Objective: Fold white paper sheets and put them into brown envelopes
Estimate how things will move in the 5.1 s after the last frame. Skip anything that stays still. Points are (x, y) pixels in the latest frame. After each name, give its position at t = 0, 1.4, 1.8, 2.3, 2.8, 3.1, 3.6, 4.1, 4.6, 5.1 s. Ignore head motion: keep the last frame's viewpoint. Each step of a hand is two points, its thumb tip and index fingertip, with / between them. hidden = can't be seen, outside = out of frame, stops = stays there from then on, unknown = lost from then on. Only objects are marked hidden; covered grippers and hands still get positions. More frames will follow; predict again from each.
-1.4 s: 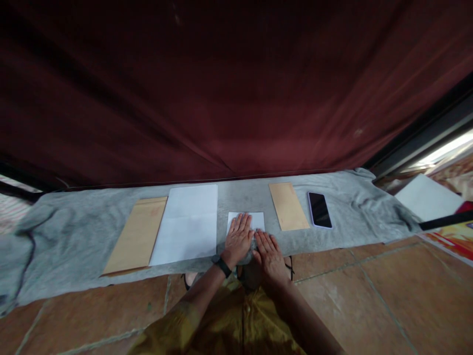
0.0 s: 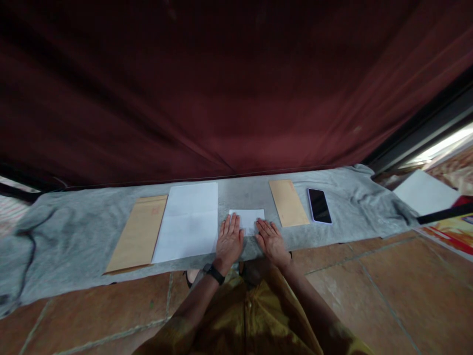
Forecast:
left hand: (241, 232)/(239, 217) (241, 236)/(239, 222) (248, 240)/(242, 221) (236, 220)/(242, 215) (237, 229)/(233, 227) (236, 233)/(233, 225) (242, 241)/(246, 231) (242, 244)/(251, 233) (244, 247)/(249, 234) (246, 261)/(240, 238)
right hand: (257, 237)/(255, 224) (265, 228)/(265, 219) (261, 226)/(260, 223) (264, 224)/(262, 219) (265, 228)/(262, 227) (266, 229)/(266, 221) (267, 231)/(269, 217) (266, 229)/(267, 216) (251, 245)/(247, 231) (256, 253)/(251, 237)

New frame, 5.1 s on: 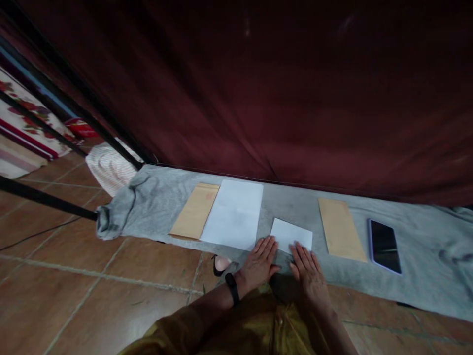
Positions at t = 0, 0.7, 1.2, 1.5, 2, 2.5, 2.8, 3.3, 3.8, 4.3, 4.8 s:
left hand: (280, 270)/(278, 245) (278, 262)/(278, 243) (281, 244)/(282, 229) (281, 243)/(283, 228) (281, 243)/(282, 228) (283, 240)/(281, 224) (287, 239)/(283, 222) (284, 241)/(284, 226) (274, 240)/(273, 227) (272, 239)/(274, 232) (278, 241)/(277, 228)
right hand: (293, 267)/(291, 248) (295, 268)/(295, 251) (294, 263)/(293, 246) (285, 263)/(284, 246) (303, 269)/(304, 251) (300, 250)/(299, 236) (300, 247)/(301, 234) (297, 248)/(302, 233) (300, 248)/(307, 234) (306, 245)/(310, 234) (307, 244)/(312, 231)

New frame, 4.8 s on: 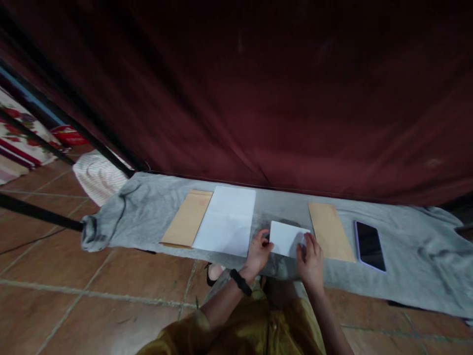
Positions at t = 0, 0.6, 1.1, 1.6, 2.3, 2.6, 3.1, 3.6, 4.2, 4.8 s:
brown envelope: (188, 218) (188, 218) (190, 219) (189, 220) (181, 222) (169, 209) (215, 223) (231, 228) stops
left hand: (271, 246)/(270, 232) (227, 232)/(225, 219) (186, 235)/(174, 228) (184, 233)/(168, 229) (168, 234)/(164, 232) (172, 229)/(168, 229) (234, 233)/(229, 233) (251, 243)/(249, 247) (280, 274)/(281, 255) (274, 276)/(279, 255)
right hand: (298, 247)/(302, 234) (292, 254)/(292, 240) unknown

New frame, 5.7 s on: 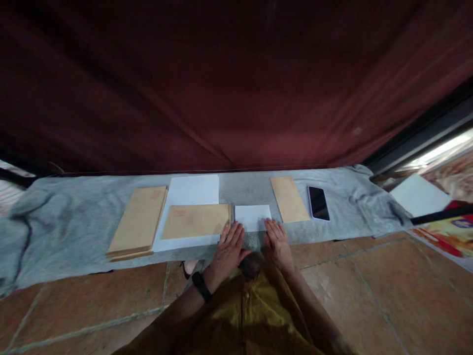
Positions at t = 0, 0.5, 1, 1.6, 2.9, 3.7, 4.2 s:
left hand: (248, 249)/(245, 231) (247, 245)/(243, 228) (248, 245)/(243, 227) (248, 247)/(251, 231) (245, 248)/(243, 231) (215, 237)/(213, 207) (213, 239)/(218, 206)
right hand: (267, 237)/(264, 223) (243, 229)/(240, 220) (240, 221)/(237, 212) (255, 222)/(253, 211) (273, 228)/(266, 215) stops

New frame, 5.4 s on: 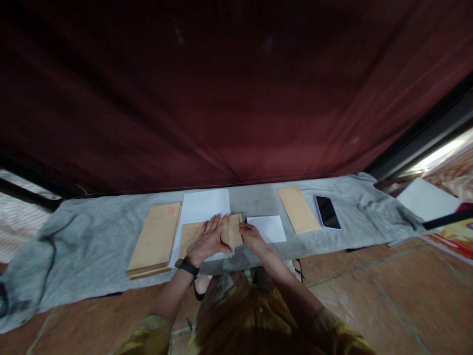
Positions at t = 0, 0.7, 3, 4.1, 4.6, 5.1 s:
brown envelope: (211, 235) (211, 241) stops
left hand: (228, 251)/(226, 217) (231, 256)/(231, 219) (218, 258)/(225, 225) stops
right hand: (235, 229)/(233, 230) (231, 230)/(233, 232) (234, 239)/(232, 239) (275, 233)/(281, 225) (277, 231)/(279, 229) (276, 234)/(274, 231)

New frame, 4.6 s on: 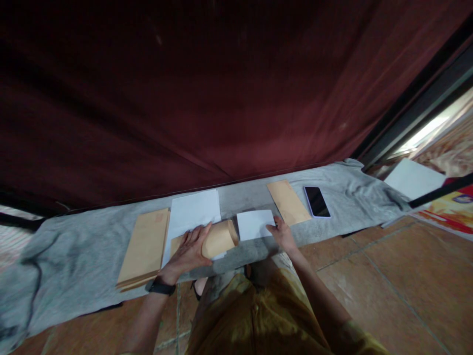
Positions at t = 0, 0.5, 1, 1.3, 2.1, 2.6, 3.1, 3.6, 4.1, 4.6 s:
folded white paper sheet: (256, 225) (252, 229) (249, 230) (247, 230) (240, 232) (237, 230) hidden hidden hidden hidden
right hand: (268, 226)/(269, 224) (265, 230)/(264, 227) (262, 234)/(258, 233) (259, 235)/(256, 235) (247, 234)/(243, 236) (240, 241)/(237, 242) (236, 235)/(237, 239) (236, 234)/(237, 238) (237, 235)/(237, 238) (238, 237)/(237, 237)

